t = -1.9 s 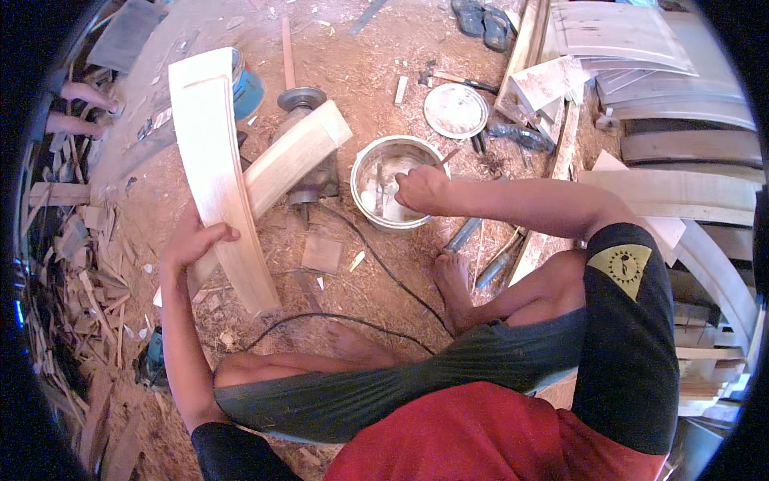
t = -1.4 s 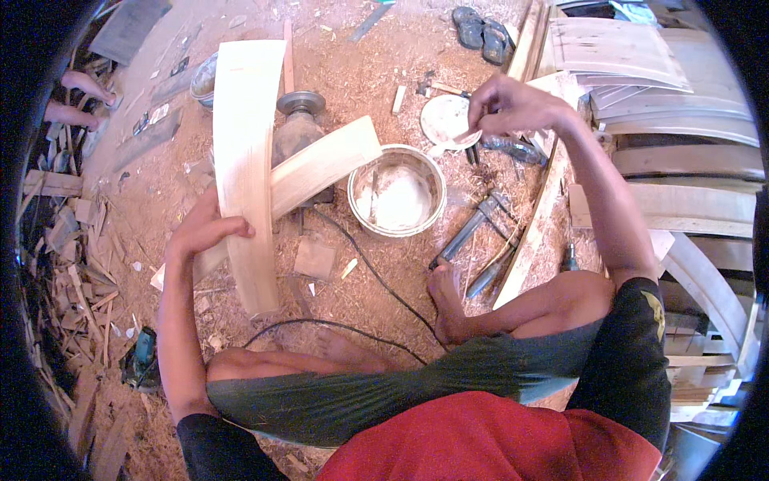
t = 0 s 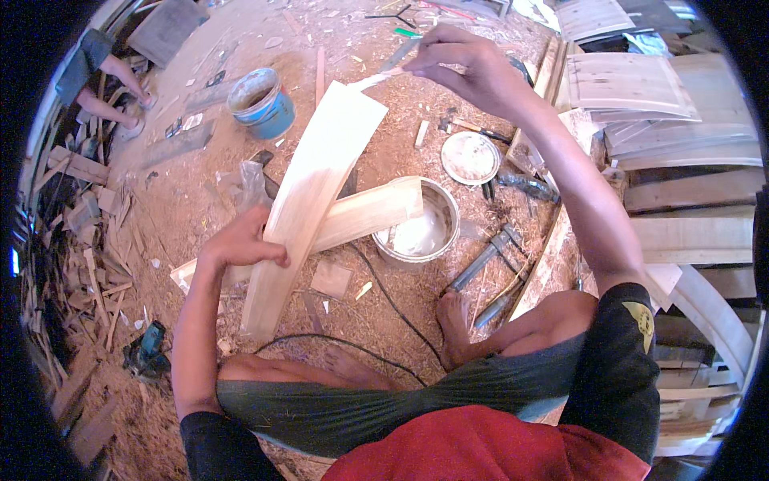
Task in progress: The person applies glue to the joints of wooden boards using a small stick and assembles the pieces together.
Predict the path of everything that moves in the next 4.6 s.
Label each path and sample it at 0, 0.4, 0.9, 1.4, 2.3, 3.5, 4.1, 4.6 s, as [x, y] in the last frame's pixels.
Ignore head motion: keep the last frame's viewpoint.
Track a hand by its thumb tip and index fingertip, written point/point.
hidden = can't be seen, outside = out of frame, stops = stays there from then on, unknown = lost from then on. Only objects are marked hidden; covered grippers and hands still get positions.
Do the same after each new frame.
narrow grooved wooden board: [305, 202] [298, 198] [293, 192] [237, 159] [259, 183] [254, 156] [263, 180] [267, 210]
narrow grooved wooden board: [330, 222] [322, 220] [315, 209] [198, 116] [230, 136] [210, 133] [232, 125] [253, 140]
small glue stick: [384, 76] [376, 115] [393, 108] [453, 197] [458, 179] [369, 177] [393, 47] [402, 91]
left hand: [283, 262]/[285, 232] [281, 257]/[285, 228] [271, 247]/[268, 218] [188, 183]/[167, 138] [202, 167]/[218, 132] [205, 172]/[205, 120] [213, 176]/[202, 132] [217, 185]/[222, 143]
right hand: [423, 75]/[410, 68] [391, 122]/[384, 113] [415, 112]/[406, 113] [432, 205]/[435, 206] [486, 178]/[476, 175] [416, 190]/[402, 177] [427, 63]/[418, 58] [416, 93]/[412, 86]

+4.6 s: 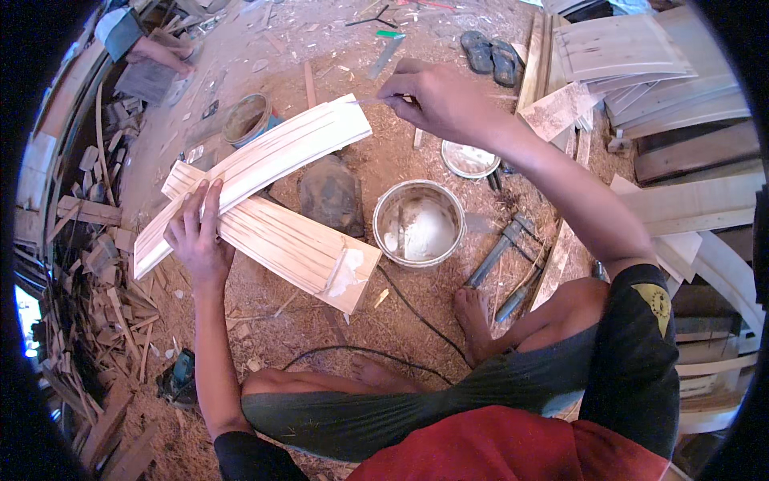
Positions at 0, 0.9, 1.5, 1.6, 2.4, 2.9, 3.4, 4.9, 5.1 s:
narrow grooved wooden board: [270, 237] [268, 209] [235, 262] [244, 269] [256, 187] [305, 188] [301, 173] [283, 185] [284, 189]
narrow grooved wooden board: [246, 172] [231, 171] [224, 228] [225, 239] [254, 225] [272, 205] [271, 207] [264, 218] [267, 220]
small glue stick: [379, 101] [341, 121] [451, 195] [441, 204] [442, 94] [162, 92] [181, 100] [277, 60] [286, 77]
left hand: [221, 219]/[216, 181] [220, 209]/[215, 173] [211, 247]/[219, 228] [223, 255]/[233, 238] [295, 260]/[313, 248] [329, 263]/[353, 251] [330, 270]/[354, 261] [314, 280]/[342, 268] [313, 277]/[343, 265]
right hand: [393, 101]/[388, 94] [337, 120]/[334, 119] [435, 210]/[439, 209] [426, 222]/[428, 222] [466, 95]/[458, 98] [188, 57]/[181, 56] [199, 73]/[186, 73] [293, 57]/[289, 54] [303, 77]/[296, 72]

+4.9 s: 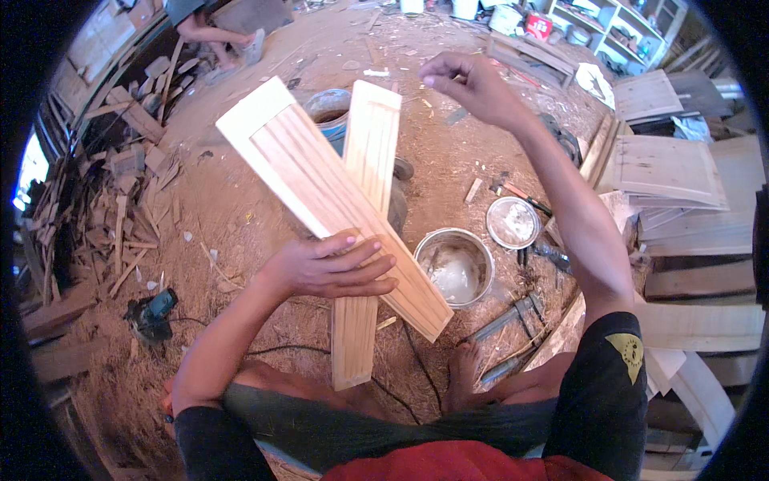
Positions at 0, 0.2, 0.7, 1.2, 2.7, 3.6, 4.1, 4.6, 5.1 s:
narrow grooved wooden board: [367, 186] [366, 190] [363, 192] [354, 195] [373, 199] [349, 208] [276, 242] [184, 227] hidden
narrow grooved wooden board: [336, 207] [338, 210] [340, 211] [339, 229] [343, 225] [328, 231] [290, 161] [195, 186] hidden
small glue stick: [408, 77] [404, 95] [436, 122] [469, 257] [422, 105] [432, 123] [467, 260] hidden hidden
left hand: [357, 281]/[389, 280] [358, 278]/[392, 278] [354, 270]/[384, 269] [348, 275]/[375, 274] [362, 291]/[392, 295] [345, 284]/[372, 283] [251, 195]/[250, 169] [220, 223]/[197, 225] unknown
right hand: [424, 83]/[419, 77] [419, 102]/[414, 95] [453, 129]/[449, 125] [453, 272]/[457, 271] [438, 116]/[430, 114] [451, 133]/[441, 133] [465, 268]/[470, 268] [426, 283]/[429, 262] unknown

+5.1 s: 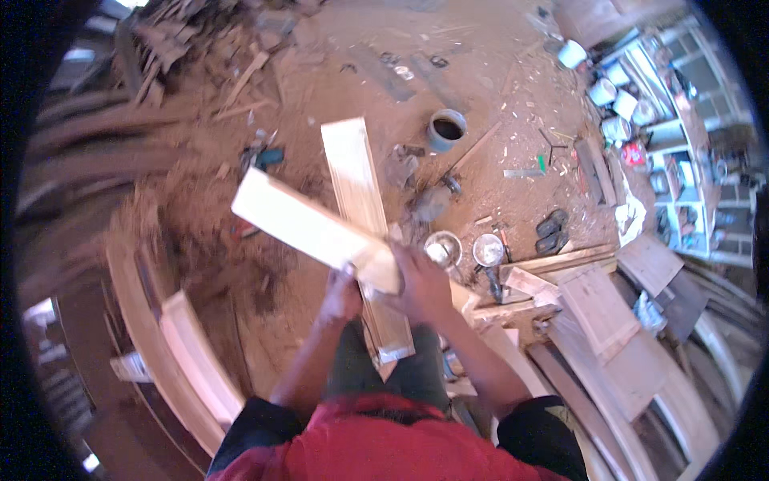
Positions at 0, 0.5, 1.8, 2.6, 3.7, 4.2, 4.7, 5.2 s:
narrow grooved wooden board: [354, 250] [339, 93] [131, 334] [150, 431] [150, 429] [150, 446] [155, 452] [155, 456]
narrow grooved wooden board: [364, 216] [153, 322] outside outside outside outside outside outside
left hand: [347, 261]/[358, 242] [150, 324]/[157, 293] outside outside outside outside outside outside
right hand: [386, 293]/[396, 236] [358, 243]/[386, 184] [121, 356]/[122, 306] [145, 450]/[133, 411] [144, 443]/[136, 412] [148, 459]/[138, 430] [154, 465]/[145, 438] [154, 466]/[146, 444]

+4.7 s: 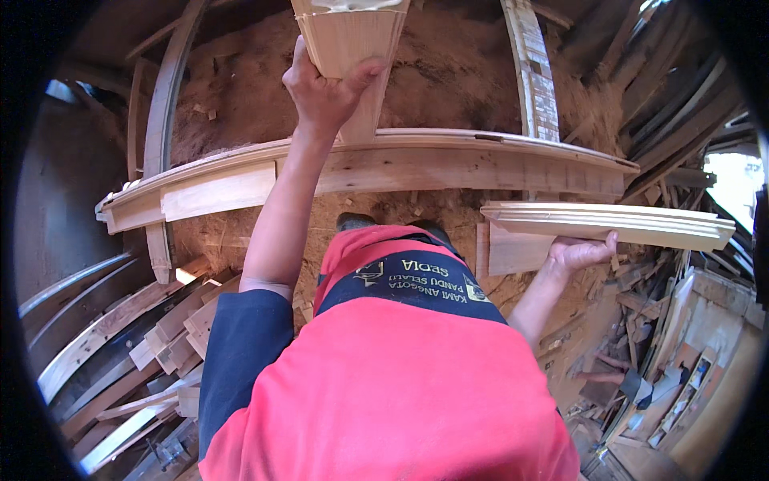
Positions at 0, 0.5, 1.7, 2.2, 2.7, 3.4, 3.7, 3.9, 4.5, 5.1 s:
narrow grooved wooden board: [607, 224] [607, 215] [613, 189] [622, 116] [600, 97] [594, 91] [582, 83] [594, 91] [603, 114] [578, 96]
narrow grooved wooden board: [354, 54] [341, 65] [312, 64] [315, 70] [307, 76] stops
left hand: [386, 65]/[329, 27] [367, 68]/[317, 39] [352, 146]/[346, 127] [347, 149]/[329, 119] [342, 194]/[318, 175] [354, 182]/[338, 163] [353, 183]/[338, 165] [354, 183]/[340, 164] [360, 181]/[346, 163] [423, 140]/[417, 117]
right hand: [618, 232]/[614, 207] [616, 222]/[612, 194] [612, 204]/[613, 181] [602, 139]/[592, 112] [589, 119]/[573, 97] [583, 112]/[568, 92] [567, 105]/[556, 87] [574, 116]/[563, 92] [570, 139]/[567, 110] [562, 114]/[554, 98]

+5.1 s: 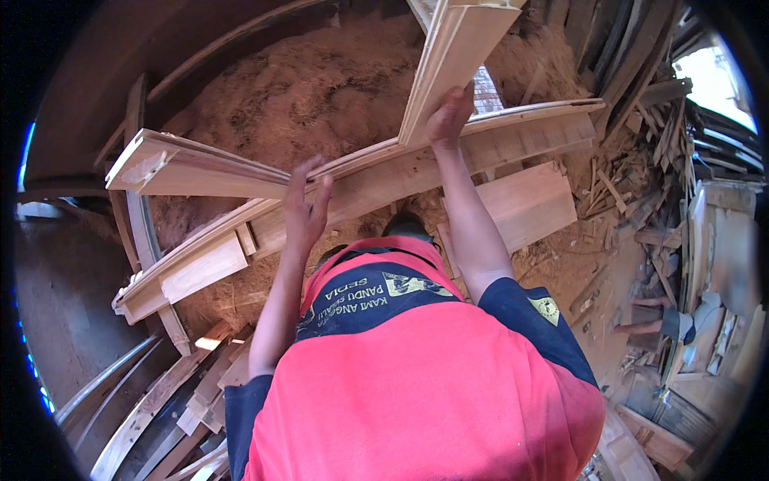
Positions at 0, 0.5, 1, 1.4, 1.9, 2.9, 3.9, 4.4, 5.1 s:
narrow grooved wooden board: [449, 66] [452, 64] [460, 59] [415, 60] [446, 60] [435, 53] [445, 98] [445, 98] hidden
wide wooden board with notched ends: [512, 213] [512, 213] [512, 213] [512, 213] [512, 213] [512, 213] [515, 211] [521, 282] [589, 302]
left hand: [329, 180]/[318, 160] [474, 64]/[451, 19] [450, 66]/[440, 50] [410, 150]/[401, 126] [412, 150]/[408, 135] [396, 141]/[392, 126] [462, 231]/[457, 226] [541, 281]/[545, 295] [610, 310]/[605, 313]
right hand: [457, 91]/[451, 75] [444, 94]/[441, 82] [433, 96]/[438, 82] [483, 78]/[465, 49] [467, 67]/[452, 79] [454, 74]/[442, 67] [497, 258]/[491, 255] [507, 362]/[534, 355] [564, 381]/[576, 381]

